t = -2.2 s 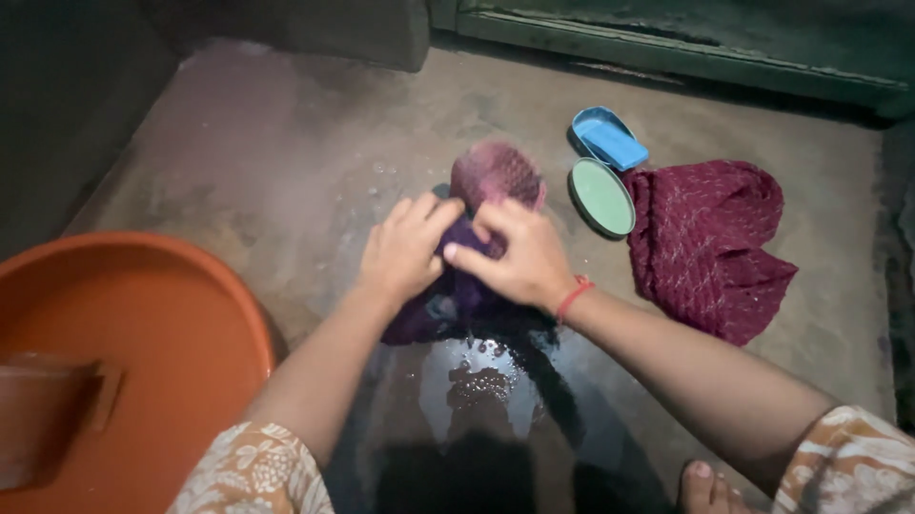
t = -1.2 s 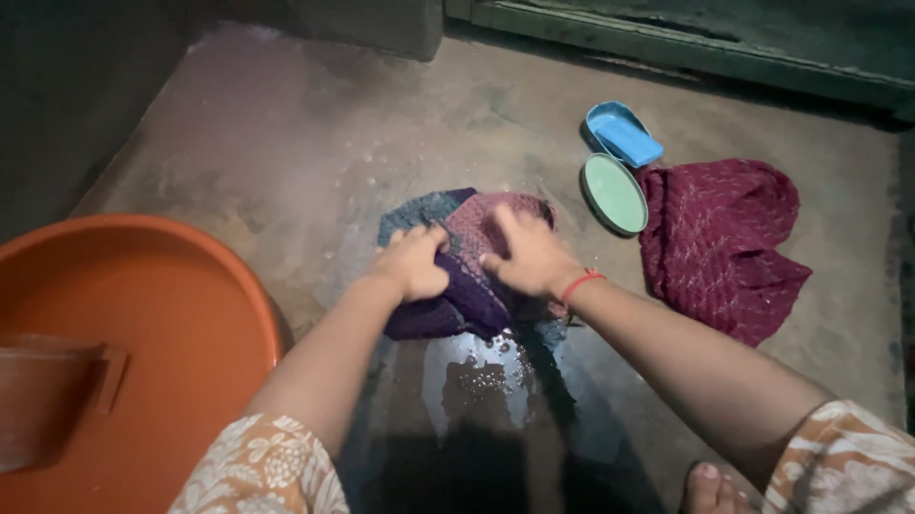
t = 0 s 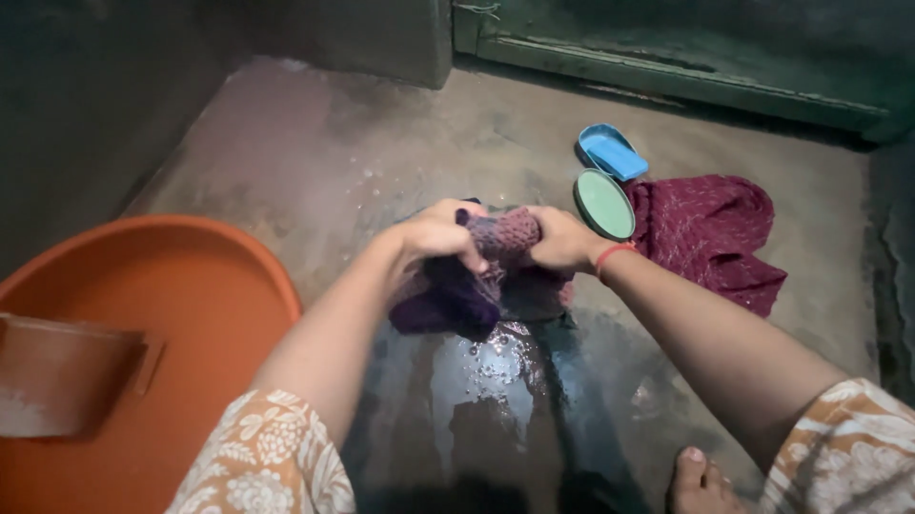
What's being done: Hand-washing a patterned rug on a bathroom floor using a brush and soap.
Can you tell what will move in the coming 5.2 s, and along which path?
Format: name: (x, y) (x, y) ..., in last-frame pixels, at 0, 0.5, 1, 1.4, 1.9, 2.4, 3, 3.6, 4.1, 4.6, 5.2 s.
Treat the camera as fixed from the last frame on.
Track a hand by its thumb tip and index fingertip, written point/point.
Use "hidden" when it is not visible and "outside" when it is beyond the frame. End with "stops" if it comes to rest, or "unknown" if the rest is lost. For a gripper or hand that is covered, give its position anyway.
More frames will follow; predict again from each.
pink and purple knitted rug: (486, 271) (478, 253) (482, 317) (494, 355) (493, 432) (505, 466) (502, 450) (505, 459) (507, 472) (484, 464) (497, 457)
left hand: (473, 269)/(499, 240) (455, 193)/(462, 205) (480, 125)/(466, 166) (475, 96)/(464, 145) (436, 109)/(445, 155) (436, 127)/(459, 192) (506, 156)/(526, 183) (488, 147)/(495, 190) (442, 153)/(464, 181) (402, 169)/(425, 197) (448, 162)/(471, 187)
right hand: (518, 259)/(506, 224) (505, 195)/(490, 199) (491, 152)/(489, 193) (525, 110)/(525, 167) (515, 167)/(495, 213) (500, 203)/(507, 252) (590, 141)/(559, 193) (554, 163)/(516, 189) (499, 185)/(490, 225) (450, 212)/(458, 251) (538, 171)/(505, 194)

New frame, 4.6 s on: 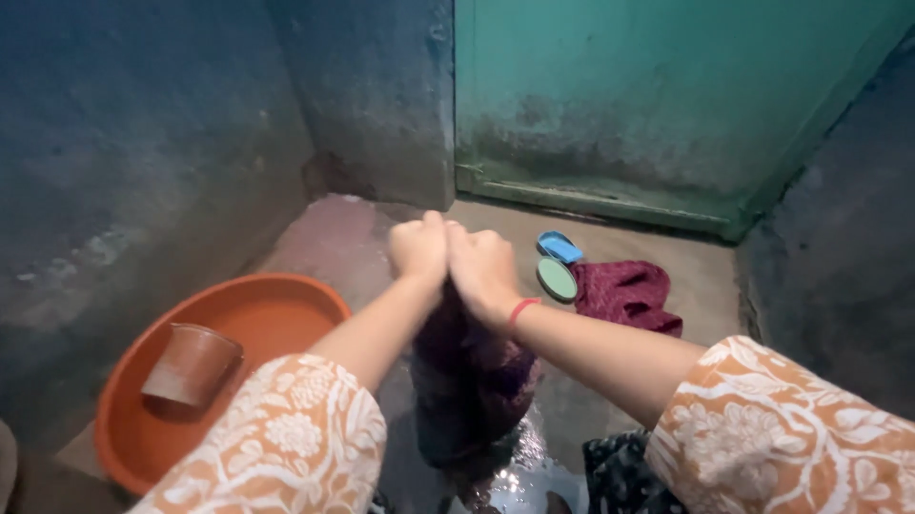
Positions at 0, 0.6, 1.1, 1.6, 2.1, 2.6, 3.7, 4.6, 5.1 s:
left hand: (436, 217)/(444, 235) (455, 211)/(465, 226) (468, 219)/(479, 230) (481, 218)/(488, 238) (481, 219)/(485, 239) (478, 226)/(488, 248) (446, 216)/(455, 234) (467, 212)/(472, 232) (451, 211)/(465, 225)
right hand: (456, 223)/(459, 252) (488, 211)/(479, 229) (498, 215)/(489, 237) (503, 213)/(499, 238) (501, 211)/(501, 235) (500, 213)/(494, 238) (472, 222)/(469, 238) (489, 209)/(476, 226) (470, 213)/(470, 239)

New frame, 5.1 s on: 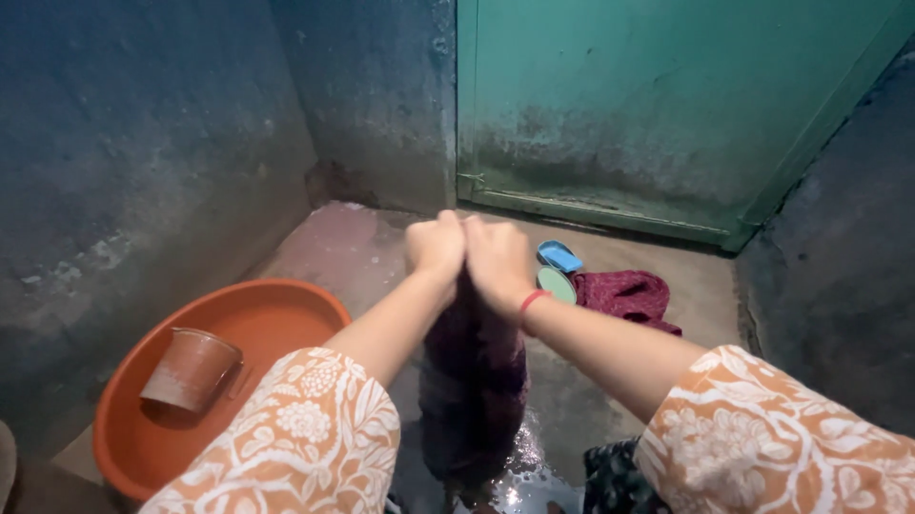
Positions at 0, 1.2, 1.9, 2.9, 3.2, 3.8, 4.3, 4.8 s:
pink and purple knitted rug: (473, 371) (471, 346) (463, 338) (476, 353) (475, 363) (458, 368) (467, 364) (472, 363)
left hand: (453, 214)/(467, 228) (471, 217)/(482, 238) (464, 190)/(465, 228) (488, 192)/(476, 238) (447, 203)/(452, 230) (446, 215)/(452, 244) (471, 213)/(476, 243) (486, 217)/(494, 245)
right hand: (472, 216)/(472, 242) (500, 210)/(495, 236) (477, 203)/(462, 218) (494, 208)/(487, 229) (463, 218)/(458, 238) (474, 212)/(468, 236) (485, 224)/(488, 236) (506, 216)/(502, 237)

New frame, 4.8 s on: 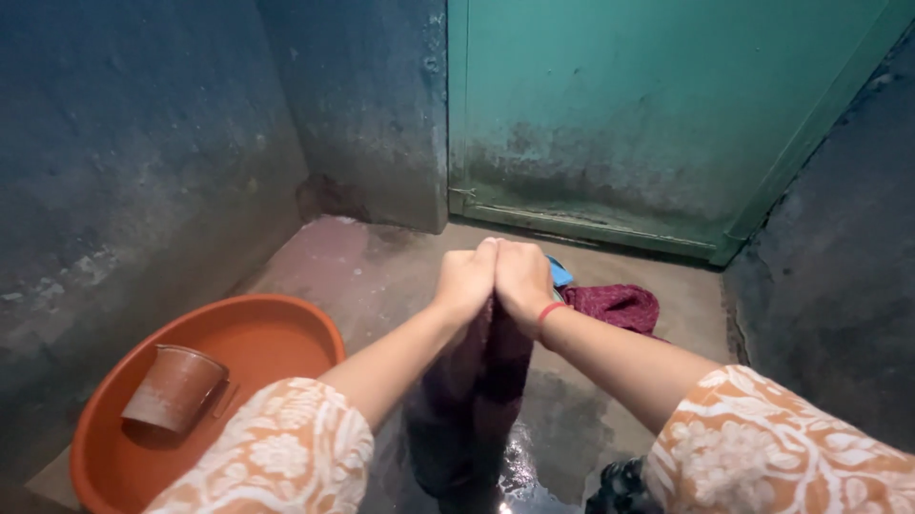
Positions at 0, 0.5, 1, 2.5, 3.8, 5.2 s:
left hand: (482, 240)/(490, 267) (471, 242)/(484, 269) (464, 241)/(476, 269) (435, 231)/(445, 259) (445, 232)/(455, 261) (443, 231)/(454, 260)
right hand: (501, 239)/(497, 259) (486, 239)/(482, 264) (484, 237)/(477, 264) (454, 242)/(455, 263) (464, 252)/(460, 262) (458, 250)/(453, 266)

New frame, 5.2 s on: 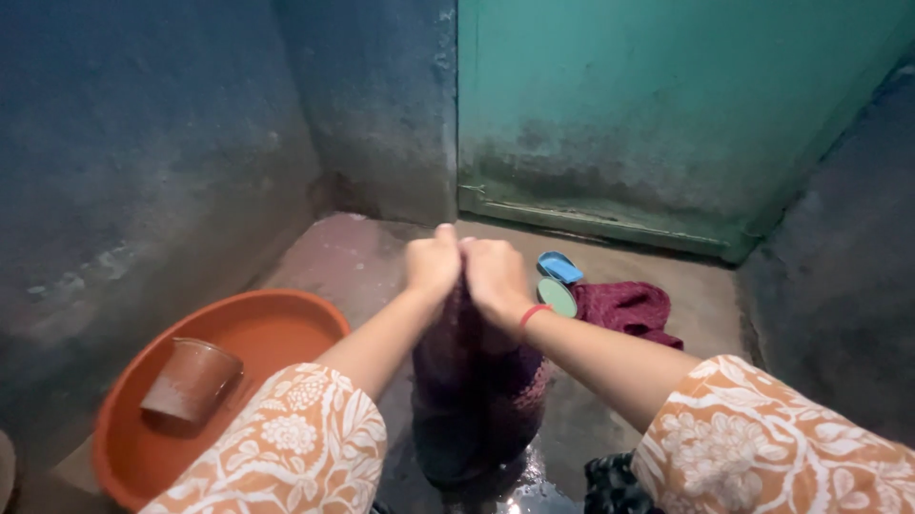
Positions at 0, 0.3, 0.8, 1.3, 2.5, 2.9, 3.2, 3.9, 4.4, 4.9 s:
pink and purple knitted rug: (475, 383) (465, 376) (468, 378) (459, 368) (472, 356) (473, 367) (467, 381) (479, 389) (468, 374) (473, 375)
left hand: (451, 225)/(462, 255) (471, 230)/(483, 259) (473, 238)/(482, 265) (442, 230)/(451, 251) (449, 254)/(441, 261) (461, 261)/(456, 269) (458, 260)/(457, 273) (470, 241)/(475, 267) (460, 235)/(475, 255) (459, 240)/(477, 258)
right hand: (466, 245)/(461, 261) (488, 237)/(486, 253) (483, 242)/(482, 257) (469, 238)/(475, 260) (497, 260)/(506, 253) (484, 259)/(497, 255) (471, 266)/(484, 268) (485, 242)/(470, 266) (483, 234)/(467, 250) (490, 238)/(474, 258)

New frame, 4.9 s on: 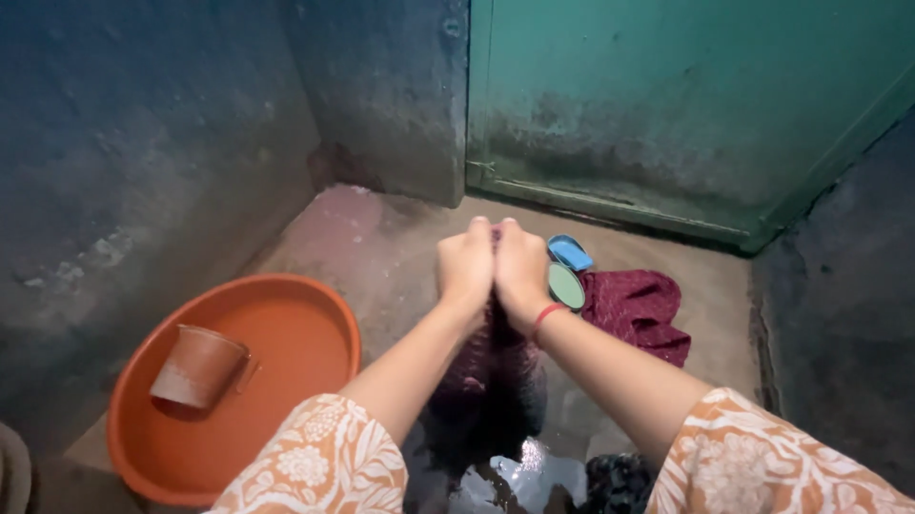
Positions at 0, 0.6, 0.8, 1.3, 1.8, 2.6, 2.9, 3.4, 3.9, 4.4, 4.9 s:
pink and purple knitted rug: (489, 368) (489, 366) (478, 374) (472, 374) (479, 367) (476, 374) (495, 360) (464, 316) (488, 339) (482, 349) (492, 370)
left hand: (475, 221)/(494, 241) (493, 225)/(508, 246) (449, 230)/(464, 247) (448, 234)/(467, 248) (459, 234)/(473, 256) (451, 223)/(464, 244) (505, 228)/(511, 250) (443, 195)/(455, 226) (452, 225)/(443, 236) (472, 212)/(485, 222) (476, 219)/(488, 253)
right hand: (509, 220)/(491, 241) (518, 226)/(499, 243) (481, 227)/(460, 239) (482, 228)/(466, 246) (490, 228)/(473, 245) (470, 228)/(460, 246) (521, 221)/(505, 242) (494, 310)/(484, 293) (480, 241)/(482, 235) (482, 226)/(486, 222) (522, 210)/(508, 246)

